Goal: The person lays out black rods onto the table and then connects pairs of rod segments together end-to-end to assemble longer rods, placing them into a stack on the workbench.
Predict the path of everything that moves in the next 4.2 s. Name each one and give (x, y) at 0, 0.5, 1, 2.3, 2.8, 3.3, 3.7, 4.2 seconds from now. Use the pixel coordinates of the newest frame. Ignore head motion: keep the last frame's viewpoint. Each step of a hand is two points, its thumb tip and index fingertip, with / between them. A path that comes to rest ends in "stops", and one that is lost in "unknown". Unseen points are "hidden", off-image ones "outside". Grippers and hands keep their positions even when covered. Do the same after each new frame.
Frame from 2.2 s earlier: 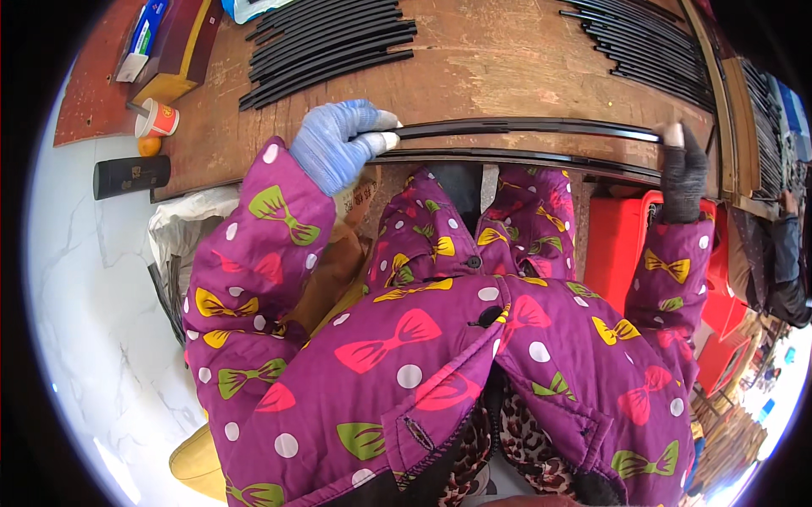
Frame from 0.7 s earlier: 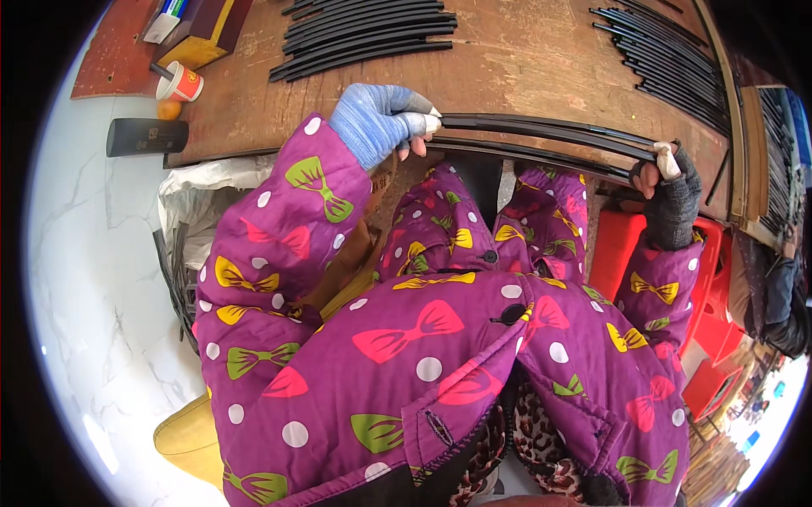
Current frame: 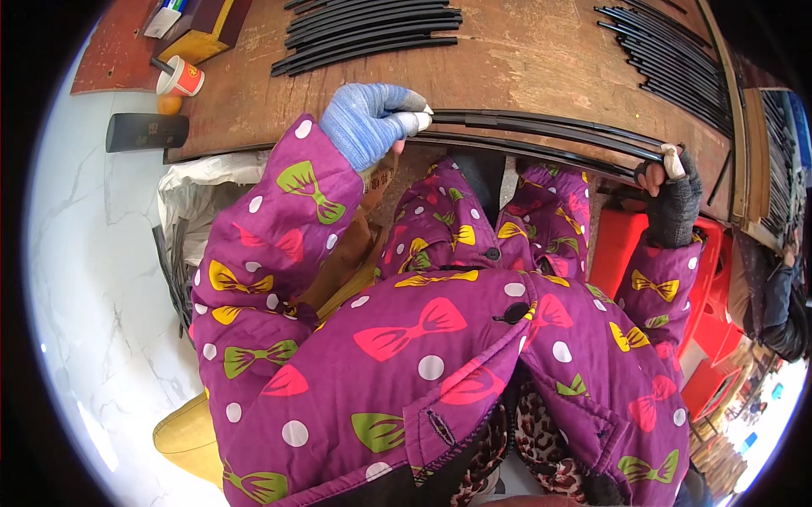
long assembled black rod: (546, 122) (542, 123) (565, 120) hidden hidden hidden hidden hidden
short black tube segment: hidden hidden hidden (368, 64) (402, 51) (408, 65) (444, 83) (465, 98)
glossy black rod segment: hidden hidden hidden (647, 101) (652, 114) (625, 118) (604, 124) (611, 144)
left hand: (420, 119)/(425, 112) (399, 117)/(400, 122) (328, 100)/(334, 99) (329, 70)/(334, 50) (376, 61)/(367, 51) (374, 74)/(378, 60) (398, 94)/(405, 78) (414, 110)/(424, 94)
right hand: (677, 158)/(664, 148) (678, 157)/(669, 150) (716, 175)/(711, 171) (672, 116)/(671, 111) (626, 106)/(622, 87) (624, 130)/(617, 105) (625, 153)/(624, 123) (632, 165)/(632, 145)

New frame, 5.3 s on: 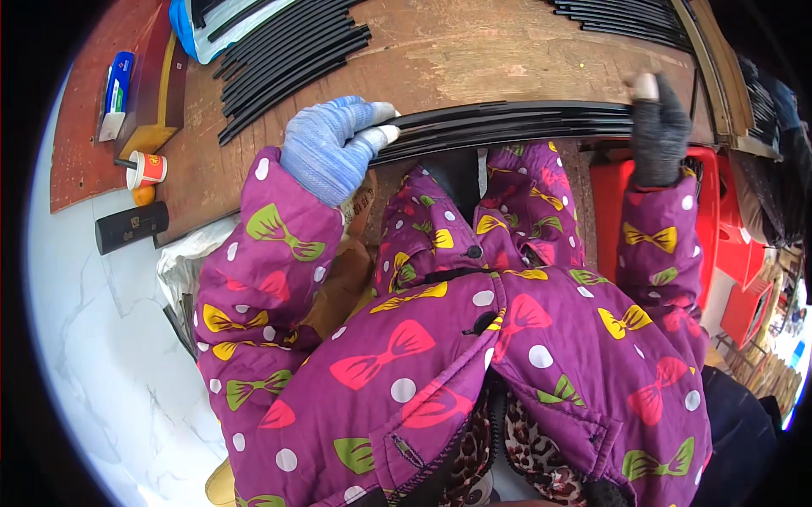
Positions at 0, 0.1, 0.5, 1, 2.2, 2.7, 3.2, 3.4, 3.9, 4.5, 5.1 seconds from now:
short black tube segment: (425, 117) (441, 122) (454, 115) (427, 117) (413, 104) (412, 109) (399, 105) (400, 111) (389, 135) (390, 124) (381, 126)
glossy black rod segment: (552, 106) (534, 116) (519, 109) (553, 103) (581, 96) (591, 96) (561, 90) (569, 93) (561, 105) (574, 104) (555, 104)
left hand: (387, 133)/(390, 114) (406, 136)/(409, 116) (418, 128)/(419, 108) (360, 132)/(356, 127) (304, 138)/(309, 134) (290, 144)/(297, 150) (293, 138)/(299, 136) (301, 137)/(305, 131) (293, 149)/(297, 143) (303, 129)/(306, 123) (301, 132)/(304, 127)
right hand: (639, 84)/(638, 71) (577, 97)/(582, 80) (537, 101)/(516, 92) (627, 102)/(614, 99) (614, 96)/(604, 93) (668, 100)/(664, 100) unknown

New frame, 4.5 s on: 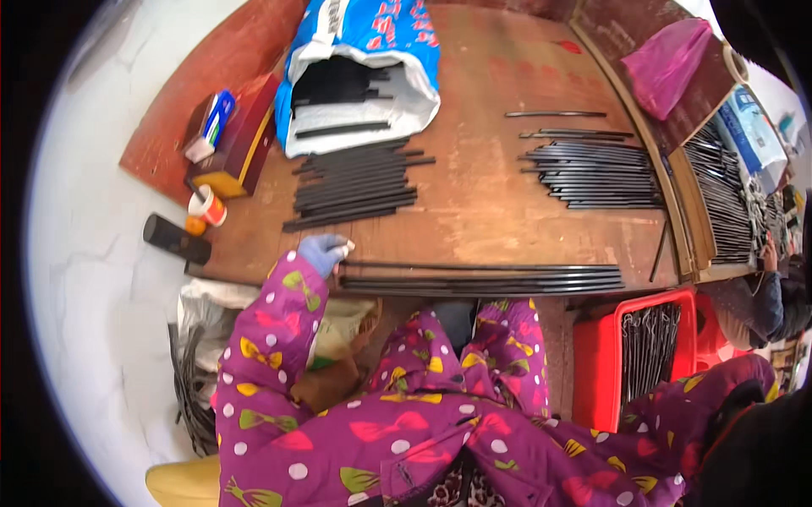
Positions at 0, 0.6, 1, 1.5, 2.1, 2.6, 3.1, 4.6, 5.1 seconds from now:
short black tube segment: (412, 266) (407, 265) (408, 264) (408, 269) (412, 259) (408, 251) (407, 247) stops
left hand: (348, 248)/(351, 244) (345, 250)/(348, 246) (344, 247)/(347, 244) (342, 251)/(345, 248) (328, 240)/(332, 235) (320, 234)/(325, 229) (321, 228)/(326, 224) stops

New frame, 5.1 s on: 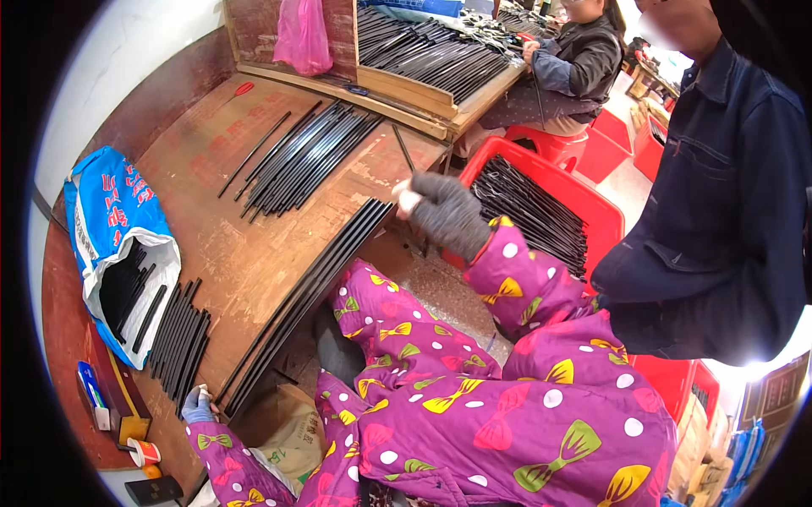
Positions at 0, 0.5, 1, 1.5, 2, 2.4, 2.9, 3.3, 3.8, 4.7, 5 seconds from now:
short black tube segment: (254, 349) (257, 348) (258, 351) (259, 357) (261, 365) (258, 365) (258, 365) (258, 365) hidden hidden hidden
glossy black rod segment: (334, 242) (333, 244) (329, 253) (322, 259) (317, 263) (305, 273) (305, 273) (305, 273) hidden hidden hidden
short black tube segment: hidden hidden hidden hidden hidden (198, 364) (203, 363) (239, 331) (262, 327) (271, 327) (265, 338)
glossy black rod segment: hidden hidden hidden hidden (338, 176) (346, 170) (327, 188) (304, 247) (323, 220) (318, 262) (299, 285)
left hand: (202, 391)/(200, 385) (202, 393)/(201, 388) (205, 393)/(204, 388) (208, 395)/(206, 389) (209, 402)/(209, 397) (197, 371)/(189, 362) (201, 378)/(190, 368) (231, 359)/(225, 349) (245, 351)/(243, 344) (247, 365)/(246, 353) (256, 365)/(253, 351)
right hand: (403, 199)/(401, 200) (437, 99)/(439, 91) (347, 220)/(346, 209) (351, 213)/(352, 206) (334, 175)/(329, 171) (349, 177)/(337, 173) (335, 190)/(313, 191) (304, 253)/(286, 249) (301, 284)/(287, 279) (303, 272)/(300, 265) (286, 307)/(292, 306)

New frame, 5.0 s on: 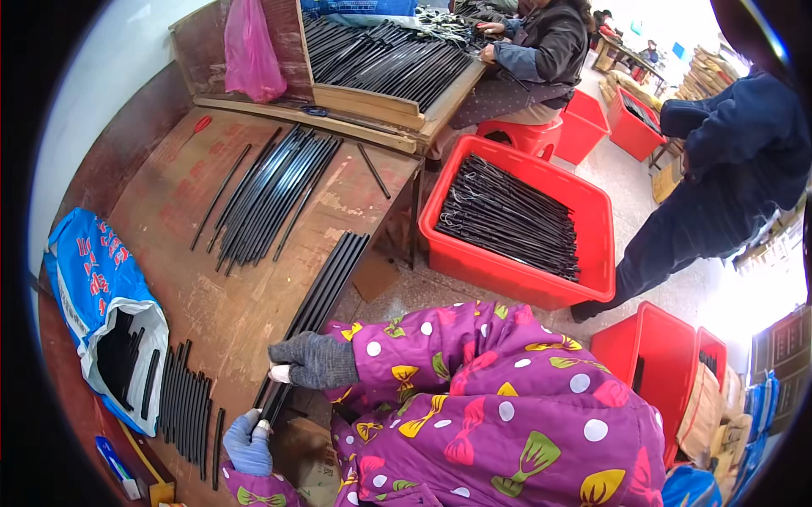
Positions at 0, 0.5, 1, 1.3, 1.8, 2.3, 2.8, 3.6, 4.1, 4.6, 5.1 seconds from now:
short black tube segment: (265, 395) (266, 388) (262, 397) (257, 395) (265, 383) (253, 392) (246, 401) (252, 403) (255, 396) (253, 391) (244, 367)
glossy black rod segment: (287, 345) (294, 328) (300, 312) (303, 316) (312, 298) (314, 297) (310, 300) (317, 300) (324, 288) (296, 273) (296, 273)
left hand: (262, 424)/(256, 411) (248, 440)/(247, 434) (245, 452)/(245, 446) (251, 451)/(254, 446) (249, 452)/(252, 450) (252, 454)/(259, 455) (250, 453)/(255, 451) (256, 449)/(258, 444) (253, 455)/(255, 450) (242, 458)/(240, 455) (219, 445)/(208, 438)
right hand: (279, 371)/(284, 366) (298, 315)/(302, 312) (310, 296)/(311, 295) (311, 305)/(315, 306) (322, 266)/(326, 266) (324, 251)/(324, 254) (327, 248)/(319, 248) (335, 242)/(332, 246) (349, 226)/(342, 231) (369, 182)/(365, 173) (307, 207)/(286, 209)

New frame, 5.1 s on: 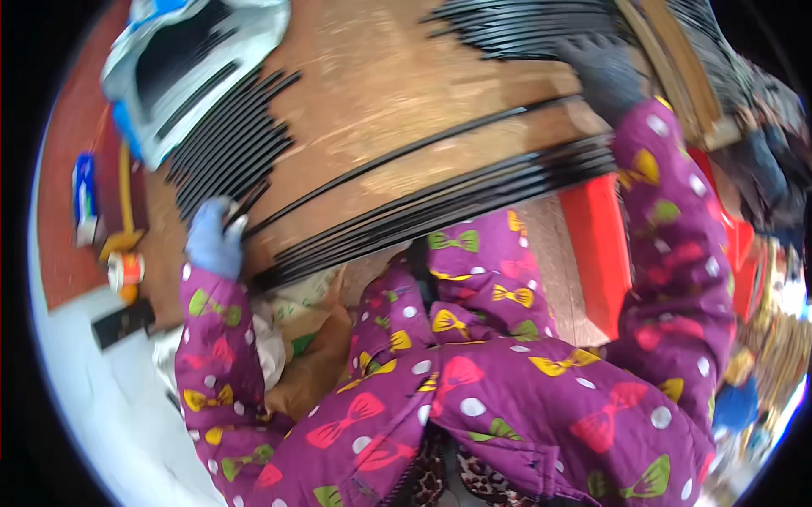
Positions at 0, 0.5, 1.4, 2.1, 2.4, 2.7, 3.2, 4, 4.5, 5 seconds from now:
short black tube segment: (241, 209) (285, 209) (317, 209) (371, 207) (365, 195) (362, 188) (363, 188) (337, 205) stops
glossy black rod segment: (584, 53) (511, 151) (493, 131) (520, 160) (524, 144) (536, 141) (526, 134) (498, 138) stops
short black tube segment: hidden hidden hidden hidden hidden hidden hidden (237, 191) (238, 190) (256, 195)
glossy black rod segment: hidden hidden hidden hidden hidden hidden hidden (547, 47) (520, 63) (451, 125)
left hand: (238, 219)/(229, 202) (277, 214)/(279, 197) (308, 221)/(311, 198) (334, 232)/(342, 210) (277, 237)/(281, 230) (265, 238)/(268, 231) (245, 258)/(249, 259) (231, 203)/(232, 193) (246, 195)/(237, 174) (254, 200)/(252, 183)
right hand: (589, 70)/(566, 46) (519, 168)/(495, 141) (602, 105)/(602, 80) (530, 175)/(512, 157) (586, 144)/(567, 132) (565, 144)/(553, 142) (614, 130)/(612, 122) (564, 50)/(559, 39) (547, 71)/(513, 52) (473, 137)/(444, 110)

